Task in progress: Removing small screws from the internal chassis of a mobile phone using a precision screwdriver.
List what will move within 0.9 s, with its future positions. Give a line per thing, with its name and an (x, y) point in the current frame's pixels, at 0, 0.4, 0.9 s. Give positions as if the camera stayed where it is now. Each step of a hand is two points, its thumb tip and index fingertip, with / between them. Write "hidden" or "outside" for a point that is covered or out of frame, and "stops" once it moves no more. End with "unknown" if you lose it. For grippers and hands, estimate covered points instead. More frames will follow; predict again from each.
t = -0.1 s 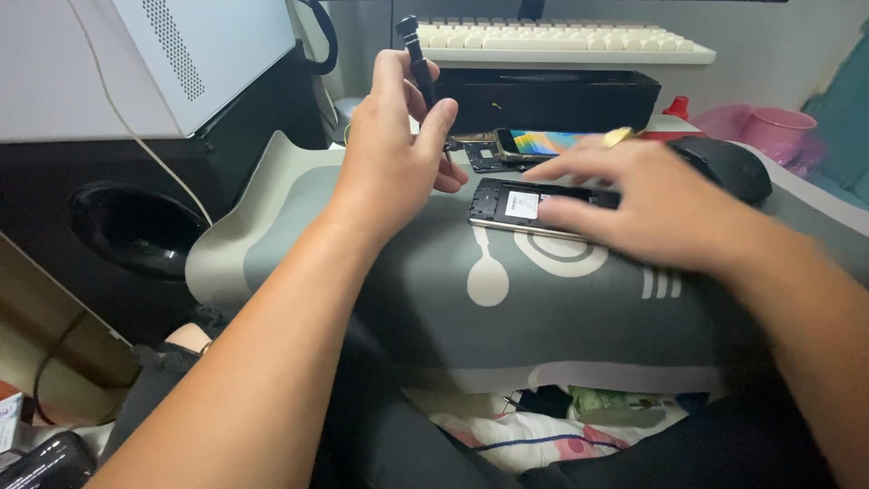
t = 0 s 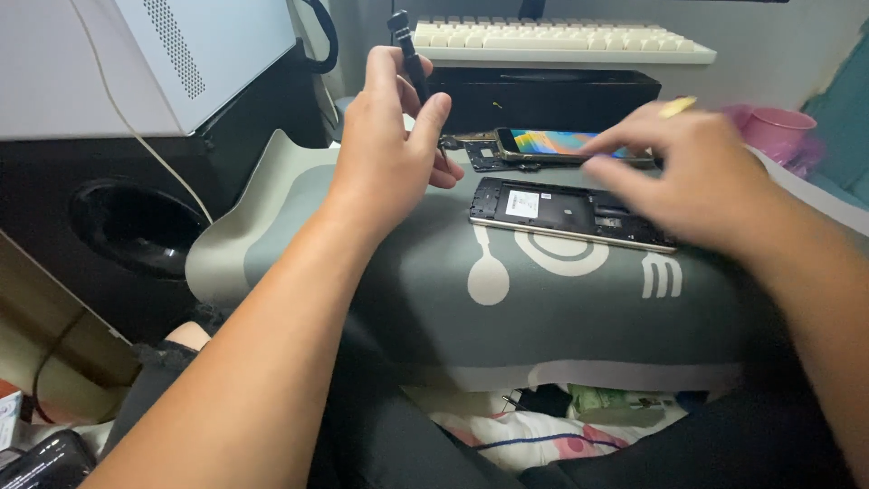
right hand: (594, 168)/(586, 156) (670, 167)/(667, 137) (674, 156)/(670, 126)

